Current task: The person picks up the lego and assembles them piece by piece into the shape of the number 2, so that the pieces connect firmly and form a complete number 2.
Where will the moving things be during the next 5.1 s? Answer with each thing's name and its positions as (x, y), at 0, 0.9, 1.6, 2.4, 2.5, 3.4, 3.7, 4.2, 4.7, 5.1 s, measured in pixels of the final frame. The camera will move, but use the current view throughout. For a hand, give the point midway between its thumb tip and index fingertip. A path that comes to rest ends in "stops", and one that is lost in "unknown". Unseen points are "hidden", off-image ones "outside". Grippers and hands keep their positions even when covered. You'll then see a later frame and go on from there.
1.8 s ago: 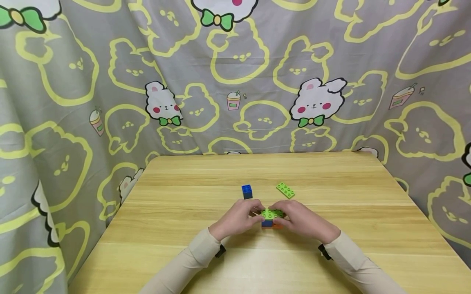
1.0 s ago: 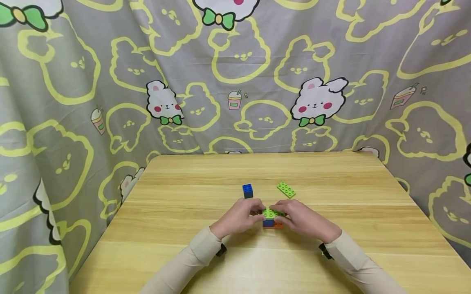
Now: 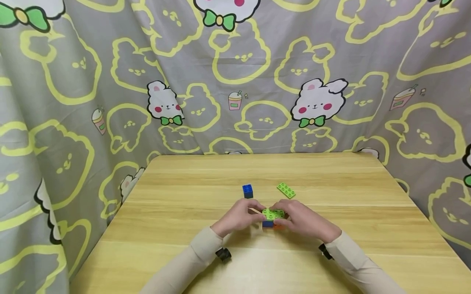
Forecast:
right hand: (272, 218) (270, 219) (269, 221) (268, 223) (268, 223) (265, 222) (265, 221) (265, 221) (266, 214) (268, 205)

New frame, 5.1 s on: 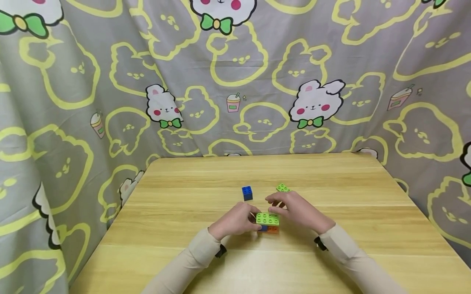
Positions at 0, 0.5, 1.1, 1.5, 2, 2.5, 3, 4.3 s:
blue square lego brick: (247, 193) (247, 193) (247, 193) (247, 193) (247, 193) (247, 193) (250, 191) (265, 189)
right hand: (268, 206) (259, 192) (249, 183) (246, 186) (244, 189) (245, 193) (248, 190) (263, 187)

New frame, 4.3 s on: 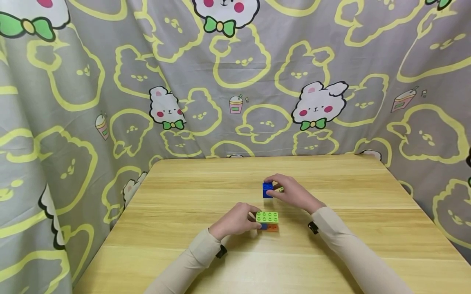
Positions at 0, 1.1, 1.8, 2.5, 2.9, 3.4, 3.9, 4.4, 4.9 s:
blue square lego brick: (268, 190) (272, 202) (273, 209) stops
right hand: (266, 189) (270, 200) (271, 209) (271, 214) stops

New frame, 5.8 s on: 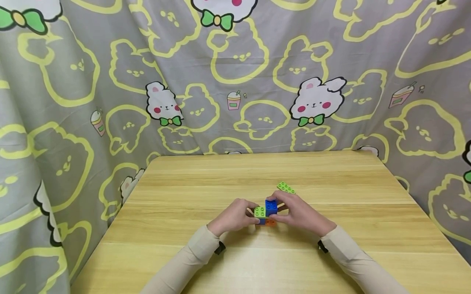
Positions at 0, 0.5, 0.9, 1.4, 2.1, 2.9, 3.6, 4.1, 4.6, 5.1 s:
right hand: (269, 213) (270, 211) (269, 211) (269, 212) (281, 190) (290, 182) (288, 189) stops

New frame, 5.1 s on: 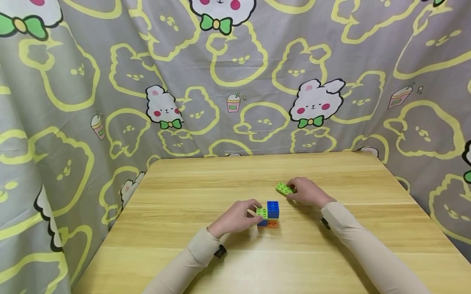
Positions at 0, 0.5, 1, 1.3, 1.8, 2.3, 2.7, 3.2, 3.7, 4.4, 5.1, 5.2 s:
green lego plate: (285, 189) (283, 187) (280, 184) (279, 185) (273, 188) (269, 193) (268, 197) (267, 201) stops
left hand: (264, 216) (258, 206) (254, 195) (254, 194) (255, 191) (257, 192) (260, 197) (261, 203) (262, 206) stops
right hand: (288, 192) (285, 190) (284, 188) (282, 188) (277, 193) (273, 198) (271, 201) (271, 205) stops

